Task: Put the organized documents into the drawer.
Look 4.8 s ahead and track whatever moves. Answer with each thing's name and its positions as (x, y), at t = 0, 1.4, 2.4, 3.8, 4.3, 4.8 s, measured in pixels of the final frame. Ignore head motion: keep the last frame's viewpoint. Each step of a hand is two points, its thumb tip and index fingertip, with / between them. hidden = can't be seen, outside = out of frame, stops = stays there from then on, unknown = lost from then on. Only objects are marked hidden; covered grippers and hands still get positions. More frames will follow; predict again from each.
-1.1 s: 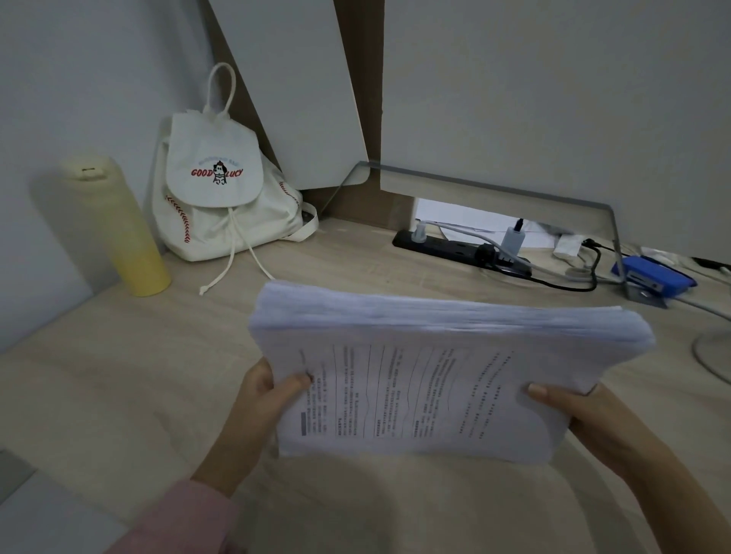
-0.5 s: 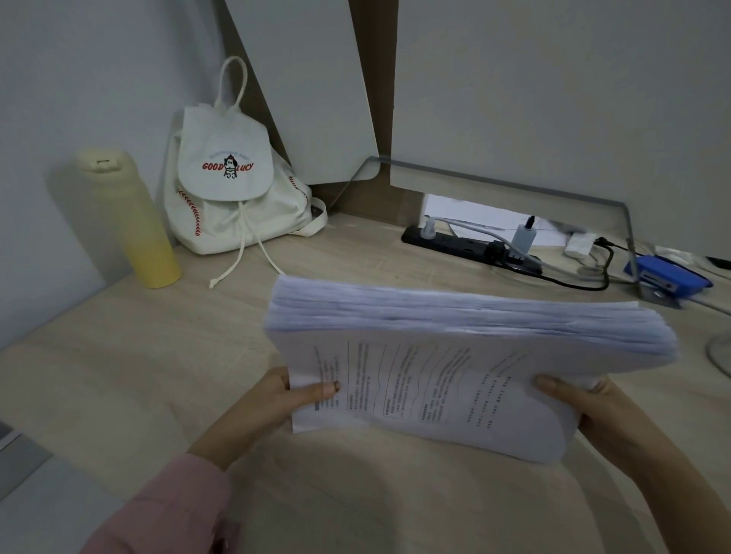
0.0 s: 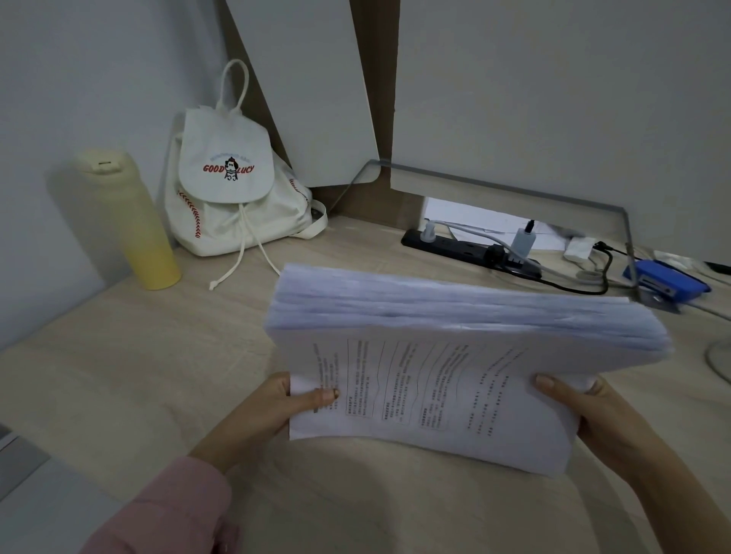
stack of printed documents: (443, 371) (319, 372) outside outside outside outside
white desk drawer: (43, 511) (43, 511) (43, 511) outside outside outside
left hand: (341, 396)/(351, 385) (252, 376)/(244, 349) outside outside outside outside
right hand: (533, 379)/(518, 364) (437, 395)/(416, 382) outside outside outside outside

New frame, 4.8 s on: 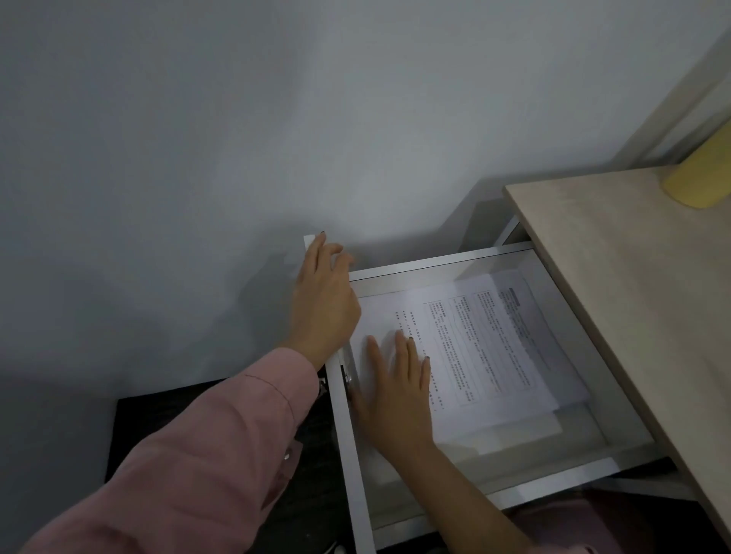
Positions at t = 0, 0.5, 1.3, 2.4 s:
white desk drawer: (485, 383) (487, 379) (472, 399) (582, 329)
left hand: (335, 281)/(347, 254) (339, 280)/(350, 255) (363, 336)/(355, 324) (634, 322)/(607, 304)
right hand: (345, 385)/(371, 356) (353, 385)/(373, 365) (539, 335)/(528, 305) (719, 386)/(691, 346)

